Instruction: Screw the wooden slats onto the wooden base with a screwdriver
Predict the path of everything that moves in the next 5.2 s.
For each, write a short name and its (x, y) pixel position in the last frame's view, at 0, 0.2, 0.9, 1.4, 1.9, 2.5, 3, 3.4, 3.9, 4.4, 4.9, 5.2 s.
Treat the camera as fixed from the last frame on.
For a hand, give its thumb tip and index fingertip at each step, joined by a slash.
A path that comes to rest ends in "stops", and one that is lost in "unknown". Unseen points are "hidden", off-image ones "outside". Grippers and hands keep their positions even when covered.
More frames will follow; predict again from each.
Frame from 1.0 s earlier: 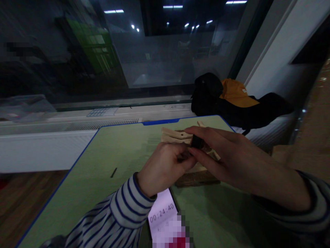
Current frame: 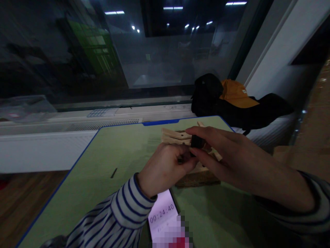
left hand: (195, 158)/(193, 165) (194, 158)/(195, 163) (194, 157)/(192, 163) (194, 157)/(192, 163) (195, 158)/(193, 164) (197, 157)/(195, 158) (195, 157)/(194, 164) (194, 158)/(194, 163) (195, 157)/(194, 165) stops

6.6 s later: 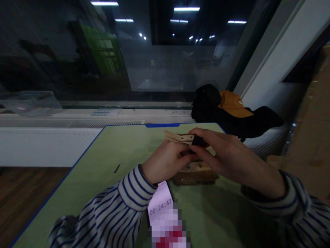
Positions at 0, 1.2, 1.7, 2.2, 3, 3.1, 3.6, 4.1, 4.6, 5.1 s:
left hand: (195, 155)/(199, 158) (194, 155)/(194, 161) (195, 155)/(195, 161) (195, 156)/(197, 157) (196, 154)/(196, 159) stops

